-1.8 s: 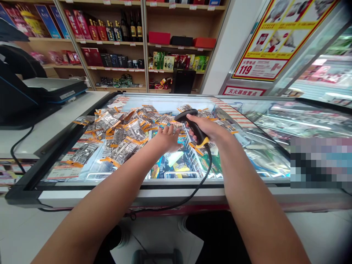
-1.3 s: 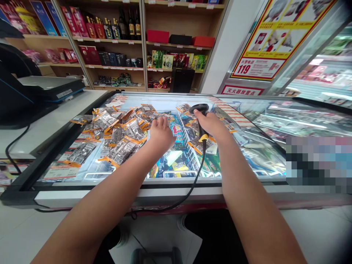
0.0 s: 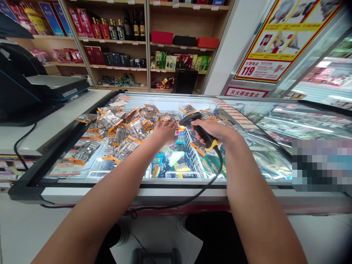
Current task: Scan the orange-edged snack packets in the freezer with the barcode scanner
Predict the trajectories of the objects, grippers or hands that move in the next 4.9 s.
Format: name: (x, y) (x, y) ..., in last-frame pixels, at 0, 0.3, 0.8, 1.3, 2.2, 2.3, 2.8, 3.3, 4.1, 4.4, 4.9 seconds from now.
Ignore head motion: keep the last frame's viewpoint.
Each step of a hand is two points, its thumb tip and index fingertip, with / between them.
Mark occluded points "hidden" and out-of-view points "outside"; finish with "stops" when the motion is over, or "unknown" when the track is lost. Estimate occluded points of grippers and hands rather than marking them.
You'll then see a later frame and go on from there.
black and yellow barcode scanner: (198, 128) (198, 127) (203, 118) (185, 111) (205, 123) (205, 123) (206, 122) (207, 122) (208, 123) (198, 121) (205, 124)
orange-edged snack packet: hidden hidden hidden (165, 115) (184, 126) (184, 126) (184, 125) (183, 126) (177, 123) hidden hidden
orange-edged snack packet: hidden hidden hidden (202, 146) (202, 146) (202, 146) (202, 146) (202, 146) (202, 146) (191, 134) (183, 129)
left hand: (179, 136)/(178, 124) (179, 135)/(178, 123) (179, 134)/(181, 123) (175, 130)/(167, 125) (198, 148)/(187, 131) (198, 149)/(187, 131) (198, 149)/(187, 131) (196, 148)/(188, 132) (192, 143)/(179, 134) (188, 144)/(182, 133) (193, 145)/(188, 129)
right hand: (189, 123)/(196, 130) (189, 123)/(195, 129) (196, 110)/(198, 119) (178, 105)/(182, 112) (199, 114)/(199, 123) (198, 114)/(199, 123) (199, 114)/(201, 123) (199, 113)/(201, 123) (199, 116)/(202, 125) (193, 112)/(192, 123) unknown

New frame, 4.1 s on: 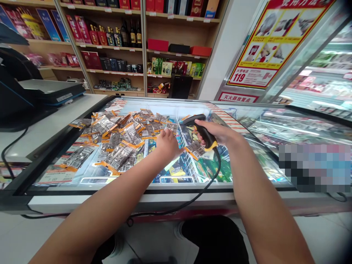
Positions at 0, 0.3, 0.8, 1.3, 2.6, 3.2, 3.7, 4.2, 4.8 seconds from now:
black and yellow barcode scanner: (200, 128) (191, 126) (198, 129) (205, 132) (203, 129) (204, 128) (204, 133) (202, 131) hidden
orange-edged snack packet: (195, 150) (184, 139) (177, 134) (178, 134) hidden hidden hidden hidden hidden
left hand: (186, 148)/(173, 138) (182, 148)/(176, 138) (187, 149)/(182, 134) (193, 158)/(186, 138) (191, 150)/(181, 136) (186, 146)/(179, 133) (185, 147)/(177, 132) (179, 141)/(169, 131) (186, 151)/(184, 135)
right hand: (192, 121)/(195, 130) (186, 117)/(185, 128) unknown

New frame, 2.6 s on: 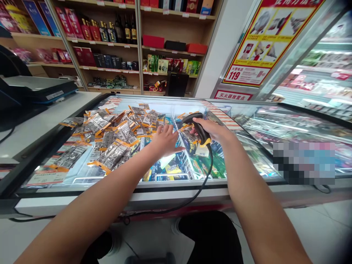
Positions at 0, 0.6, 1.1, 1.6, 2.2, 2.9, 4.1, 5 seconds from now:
left hand: (186, 147)/(176, 133) (181, 144)/(174, 131) (180, 144)/(172, 130) (174, 138)/(164, 129) (182, 148)/(179, 132) (181, 147)/(176, 131) (183, 148)/(178, 131) (187, 151)/(186, 133)

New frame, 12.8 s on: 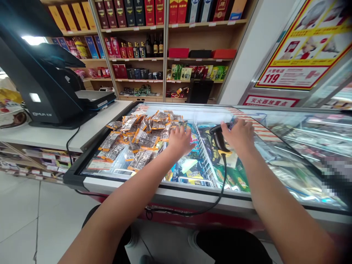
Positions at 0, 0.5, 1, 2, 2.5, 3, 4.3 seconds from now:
black and yellow barcode scanner: (219, 137) (219, 137) (219, 137) (219, 137) (219, 137) (219, 137) (156, 154)
left hand: (196, 144)/(189, 130) (115, 155)/(108, 140) (113, 160)/(107, 146) (144, 160)/(133, 125) (85, 136)/(108, 172) (112, 158)/(129, 186) (160, 166)/(160, 164)
right hand: (219, 123)/(230, 121) (168, 107)/(169, 109) (157, 119)/(157, 120) (176, 158)/(191, 125) (240, 137)/(220, 180) (211, 153)/(227, 145) (184, 140)/(188, 134)

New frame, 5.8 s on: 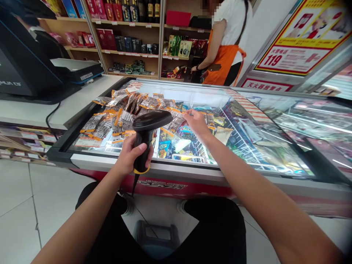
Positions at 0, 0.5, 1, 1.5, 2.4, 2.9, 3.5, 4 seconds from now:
black and yellow barcode scanner: (146, 135) (151, 136) (150, 136) (154, 140) (148, 134) (149, 134) (157, 139) (157, 139)
orange-edged snack packet: hidden hidden hidden (173, 118) (201, 115) stops
left hand: (146, 143)/(152, 139) (154, 143)/(153, 142) (152, 141)/(153, 140) (158, 143)/(155, 145) (150, 135)/(152, 140) (151, 135)/(152, 139) (162, 141)/(156, 146) (160, 144)/(154, 147)
right hand: (180, 114)/(183, 117) (181, 116)/(185, 117) (205, 107)/(209, 102) (178, 124)/(172, 117) (191, 114)/(194, 120) (167, 122)/(160, 117) (177, 119)/(170, 124) (174, 121)/(173, 115)

